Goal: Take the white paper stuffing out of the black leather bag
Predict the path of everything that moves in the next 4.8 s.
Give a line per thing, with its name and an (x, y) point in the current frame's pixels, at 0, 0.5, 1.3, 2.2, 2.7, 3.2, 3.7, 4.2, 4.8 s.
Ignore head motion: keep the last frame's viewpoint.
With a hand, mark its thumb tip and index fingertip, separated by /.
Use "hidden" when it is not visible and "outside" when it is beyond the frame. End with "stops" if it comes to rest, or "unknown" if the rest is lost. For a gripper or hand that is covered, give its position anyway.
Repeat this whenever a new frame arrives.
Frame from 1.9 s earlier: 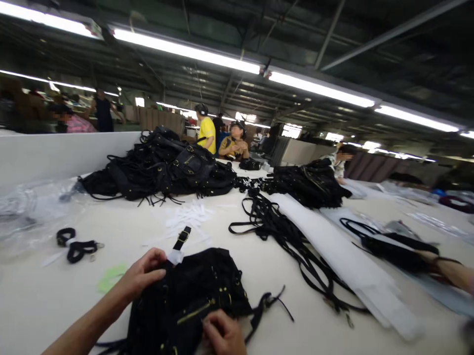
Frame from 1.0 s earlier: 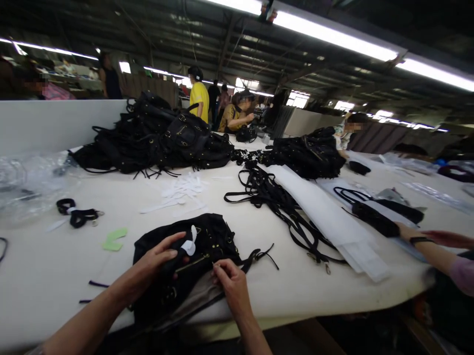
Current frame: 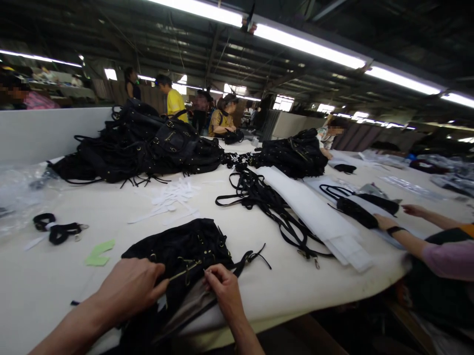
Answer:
black leather bag with gold zippers: (176, 276) (174, 276) (177, 259) (178, 259) (172, 273) (171, 273) (182, 254) (186, 255) (176, 272)
left hand: (167, 276)/(153, 285) (174, 274)/(172, 270) (184, 272)/(199, 268) (190, 261)/(194, 267) (194, 257)/(194, 259) (197, 262)/(200, 264) (201, 268)/(200, 268) (204, 265)/(204, 269) (220, 265)/(213, 269)
right hand: (206, 271)/(205, 275) (206, 272)/(204, 276) (208, 271)/(207, 276) (206, 278)/(204, 280) (204, 266)/(201, 272) (205, 265)/(202, 272) (207, 273)/(204, 274) (220, 277)/(214, 271) (220, 281)/(218, 276)

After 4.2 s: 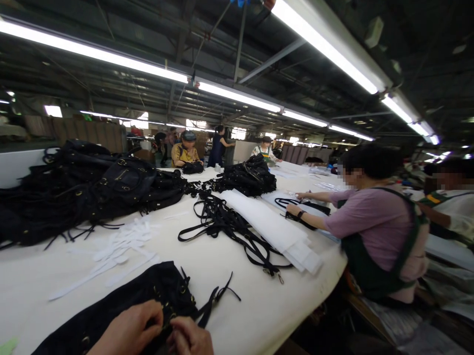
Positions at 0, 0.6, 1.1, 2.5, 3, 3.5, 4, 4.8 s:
black leather bag with gold zippers: (130, 316) (111, 347) (109, 348) (101, 354) outside outside outside (106, 353)
left hand: (155, 321)/(155, 327) (171, 314)/(166, 322) (169, 325)/(164, 323) (163, 334)/(163, 345) (162, 333)/(162, 346) (162, 337)/(164, 348) (163, 341)/(164, 350) (122, 316)/(130, 313)
right hand: (175, 330)/(169, 324) (173, 336)/(171, 330) (178, 331)/(179, 330) (174, 339)/(170, 339) (173, 340)/(169, 340) (171, 342)/(167, 342) (171, 345)/(167, 341) (167, 345)/(162, 332)

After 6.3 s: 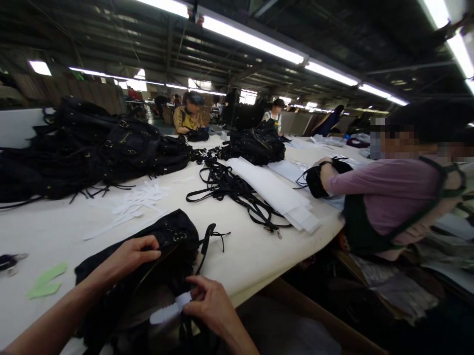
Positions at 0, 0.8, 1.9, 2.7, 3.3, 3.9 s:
black leather bag with gold zippers: (141, 281) (146, 282) (163, 273) (168, 272) (165, 265) (163, 262)
left hand: (161, 251)/(155, 256) (147, 248)/(149, 248) (233, 227)/(230, 237) (225, 216)/(222, 223) (231, 237)/(229, 239) (229, 236)/(227, 238)
right hand: (187, 310)/(183, 281) (202, 287)/(193, 284) (230, 237)/(228, 237) (225, 244)/(223, 244) (232, 245)/(230, 244) (213, 268)/(214, 269)

